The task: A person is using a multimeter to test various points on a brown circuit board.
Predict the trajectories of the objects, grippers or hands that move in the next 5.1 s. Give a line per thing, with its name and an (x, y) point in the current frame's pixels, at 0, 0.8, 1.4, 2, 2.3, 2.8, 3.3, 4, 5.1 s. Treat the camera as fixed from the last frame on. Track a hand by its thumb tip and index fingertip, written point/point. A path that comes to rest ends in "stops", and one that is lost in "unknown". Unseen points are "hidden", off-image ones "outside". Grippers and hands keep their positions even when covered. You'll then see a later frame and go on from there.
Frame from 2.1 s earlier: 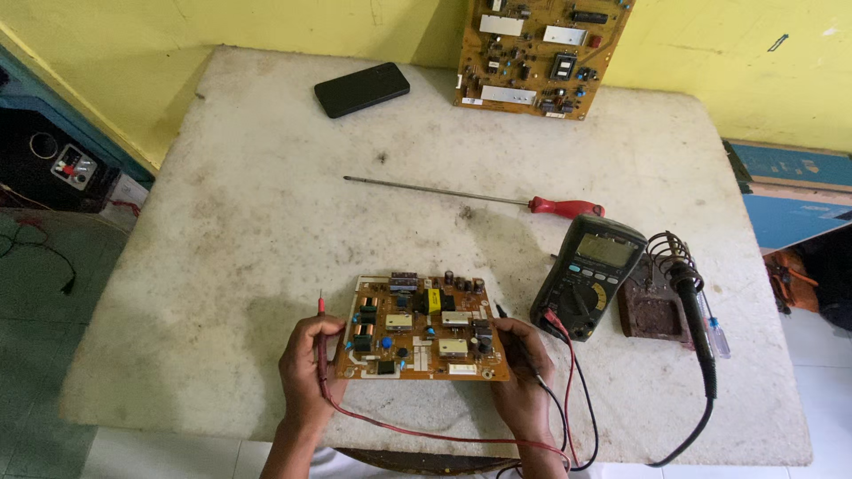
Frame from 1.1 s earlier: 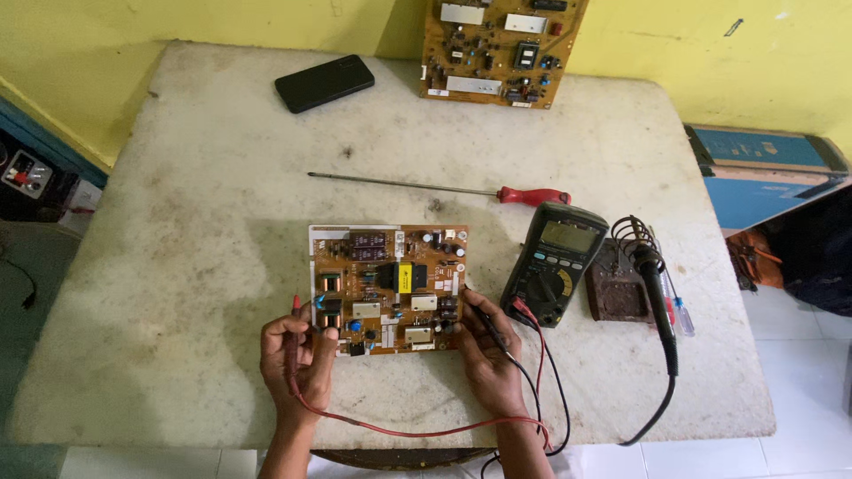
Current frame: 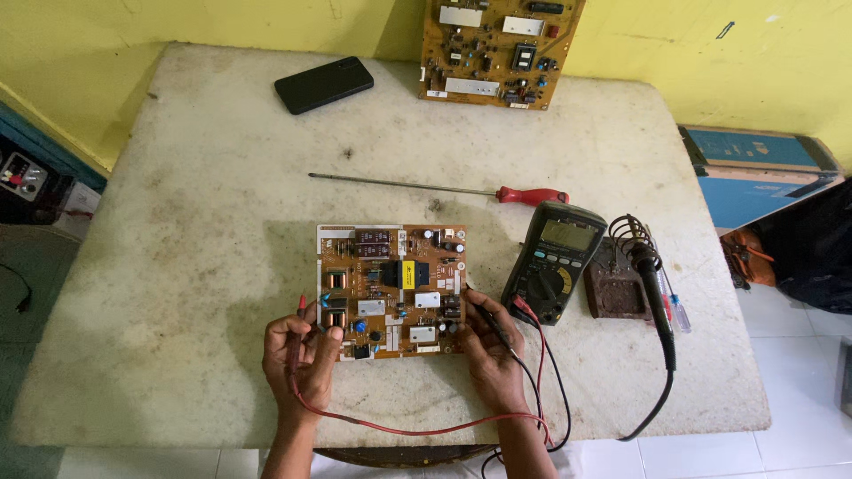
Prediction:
brown circuit board with yellow transformer: (391, 290) (391, 291) (389, 313) (413, 279) (420, 265) (420, 273) (416, 291) (398, 283) (383, 302)
red multimeter probe: (296, 342) (295, 342) (282, 329) (282, 300) (408, 350) (407, 363) (379, 364) (382, 373) (307, 389)
black multimeter probe: (489, 321) (487, 320) (490, 329) (486, 347) (459, 362) (439, 364) (441, 350) (429, 351) (451, 339)
left hand: (334, 337)/(307, 331) (334, 336)/(306, 334) (307, 320)/(290, 322) (319, 282)/(301, 286) (435, 339)/(437, 321) (440, 342)/(431, 335) (405, 345)/(408, 343) (404, 359)/(398, 333) (342, 357)/(342, 331)
right hand: (462, 326)/(469, 298) (462, 327)/(468, 298) (466, 332)/(468, 308) (459, 328)/(460, 318) (422, 344)/(445, 328) (409, 348)/(424, 347) (390, 349)/(417, 309) (393, 348)/(415, 303) (426, 331)/(415, 319)

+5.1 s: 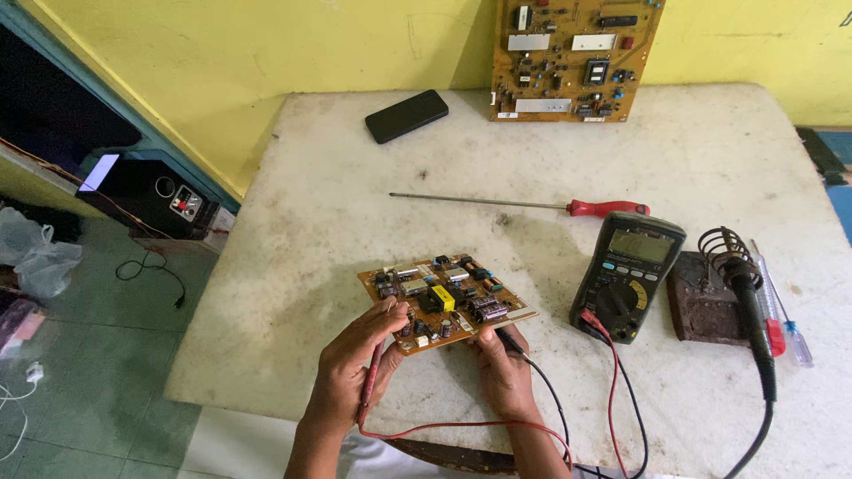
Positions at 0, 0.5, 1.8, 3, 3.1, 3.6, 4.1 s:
brown circuit board with yellow transformer: (443, 301) (442, 301) (442, 294) (472, 301) stops
red multimeter probe: (373, 369) (369, 370) (361, 348) (393, 371) stops
black multimeter probe: (509, 342) (506, 341) (516, 283) (540, 336) stops
left hand: (404, 345)/(403, 321) (402, 347)/(402, 323) (381, 331)/(379, 320) (414, 345)/(403, 325) stops
right hand: (484, 332)/(475, 321) (481, 333)/(472, 323) (515, 334)/(515, 291) (525, 326)/(548, 294) stops

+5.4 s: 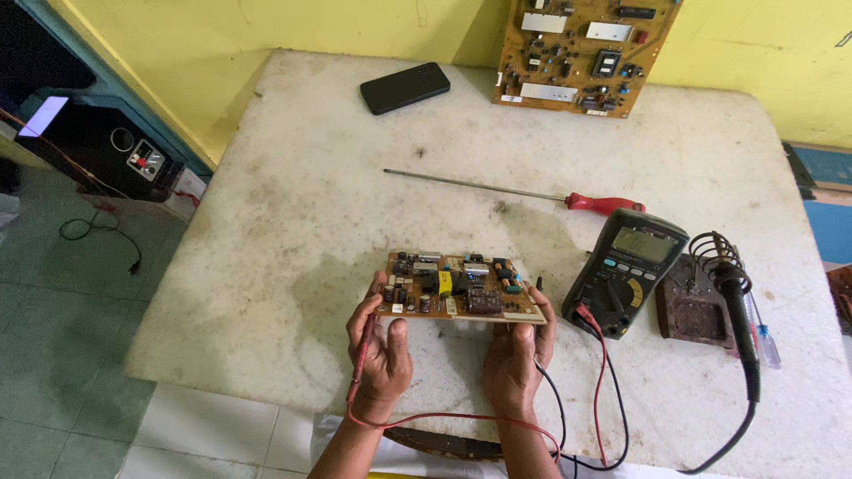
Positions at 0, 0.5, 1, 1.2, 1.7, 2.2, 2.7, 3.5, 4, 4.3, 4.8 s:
brown circuit board with yellow transformer: (457, 286) (441, 285) (421, 291) (415, 295) (436, 276) (441, 273) (444, 268) (441, 269) (447, 270) (443, 269) (438, 267)
red multimeter probe: (365, 341) (351, 333) (368, 334) (374, 335) (398, 357) (385, 375) (375, 371) (376, 371) (376, 370) (381, 368) (390, 366)
black multimeter probe: (539, 287) (529, 288) (507, 328) (491, 335) (522, 323) hidden hidden hidden (522, 322) (523, 324) (527, 330)
left hand: (395, 329)/(380, 301) (377, 315)/(363, 288) (373, 315)/(343, 270) (356, 311)/(338, 273) (417, 336)/(403, 301) (422, 363)/(402, 347) (392, 336)/(387, 315) (384, 354)/(378, 323) (388, 353)/(380, 323) (384, 351)/(378, 321) (417, 345)/(384, 310)
right hand: (526, 329)/(533, 294) (520, 329)/(521, 298) (468, 360)/(491, 318) (440, 364)/(475, 320) (503, 319)/(519, 289) (506, 321)/(522, 290) (506, 319)/(528, 291) (502, 318)/(518, 277) (503, 319)/(525, 284) (502, 317)/(522, 285) (496, 318)/(518, 283)

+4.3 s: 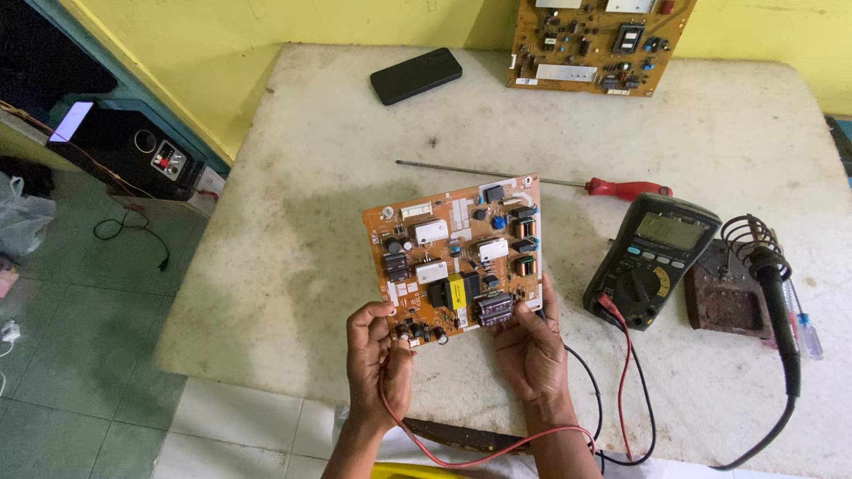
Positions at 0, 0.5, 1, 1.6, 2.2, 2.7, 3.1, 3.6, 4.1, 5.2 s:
brown circuit board with yellow transformer: (457, 261) (451, 259) (449, 259) (448, 259) (444, 259) (445, 259) (444, 258) (444, 257) (451, 258) (453, 282)
red multimeter probe: (396, 362) (405, 359) (407, 360) (408, 360) (407, 360) (406, 359) (408, 358) (406, 353) (442, 325) (403, 298)
black multimeter probe: (541, 315) (545, 322) (545, 321) (545, 321) (544, 322) (544, 322) (545, 322) (545, 324) (553, 334) (527, 311)
left hand: (399, 344)/(392, 314) (432, 339)/(398, 304) (433, 338)/(404, 307) (431, 339)/(409, 308) (431, 337)/(407, 307) (427, 339)/(406, 306) (429, 337)/(407, 306) (423, 330)/(409, 303) (456, 320)/(439, 286) (396, 288)/(393, 283)
right hand: (519, 309)/(539, 275) (512, 309)/(535, 273) (514, 310)/(533, 273) (513, 310)/(531, 271) (512, 310)/(528, 270) (512, 311)/(528, 272) (512, 311)/(527, 271) (512, 312)/(530, 276) (516, 322)/(535, 299) (503, 316)/(509, 293)

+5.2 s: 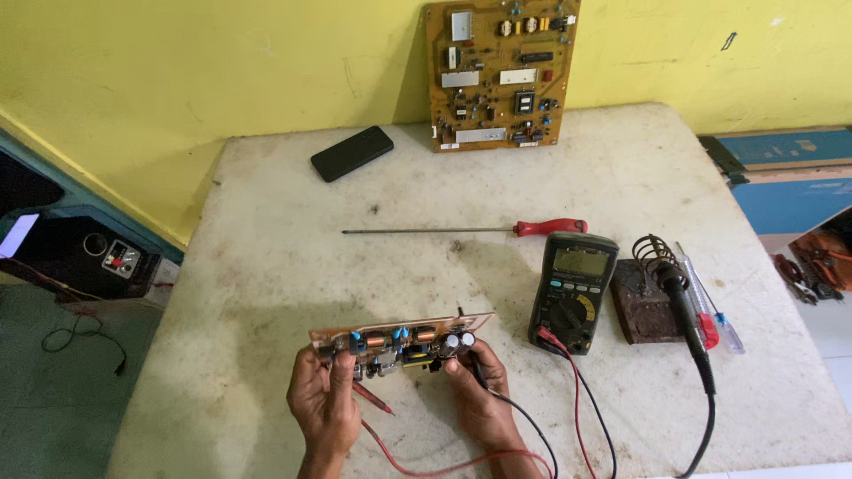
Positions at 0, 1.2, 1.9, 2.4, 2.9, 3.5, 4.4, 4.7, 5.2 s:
brown circuit board with yellow transformer: (398, 342) (371, 352) (368, 351) (371, 348) (377, 337) (377, 336) (391, 328) (401, 327) (403, 325)
black multimeter probe: (473, 357) (462, 344) (461, 343) (462, 343) (464, 343) (464, 344) (478, 341) stops
left hand: (342, 358)/(341, 353) (424, 376)/(425, 368) (434, 376)/(436, 356) (432, 372)/(435, 357) (434, 360)/(434, 349) (431, 359)/(433, 350) (373, 314)/(356, 287) (370, 306)/(372, 279) (338, 306)/(343, 253)
right hand: (451, 366)/(454, 342) (434, 360)/(434, 353) (438, 361)/(438, 353) (441, 360)/(442, 353) (444, 356)/(442, 349) (444, 356)/(443, 348) (449, 349)/(456, 340) (455, 346)/(459, 333) (454, 345)/(458, 327)

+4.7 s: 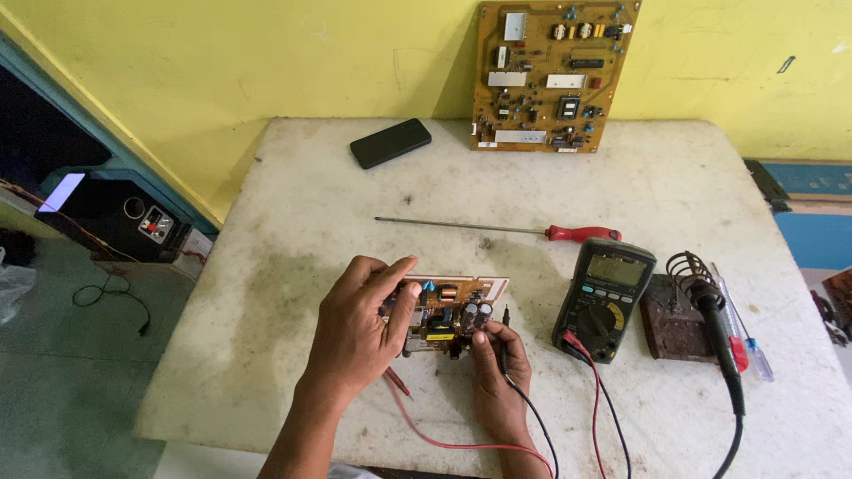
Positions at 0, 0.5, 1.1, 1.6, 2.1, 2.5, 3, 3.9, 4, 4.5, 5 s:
brown circuit board with yellow transformer: (433, 313) (430, 313) (431, 316) (418, 334) (439, 331) (439, 350) (440, 349) (433, 354) (434, 357) (442, 361) (433, 354)
black multimeter probe: (503, 338) (503, 339) (504, 339) (496, 347) (507, 362) hidden hidden hidden hidden hidden hidden
left hand: (412, 286)/(415, 261) (380, 282)/(391, 232) (401, 292)/(399, 255) (407, 269)/(394, 254) (465, 283)/(444, 268) (450, 277)/(432, 263) (450, 294)/(437, 266) (430, 298)/(426, 278) (427, 297)/(420, 281) (438, 297)/(425, 284) (456, 305)/(426, 277)
right hand: (480, 339)/(484, 327) (479, 338)/(484, 321) (479, 341)/(486, 325) (477, 350)/(475, 333) (490, 346)/(486, 329) (491, 347)/(479, 331) (490, 348)/(480, 331) (487, 354)/(474, 337) (490, 350)/(473, 334) (502, 345)/(474, 330) (489, 353)/(471, 331)

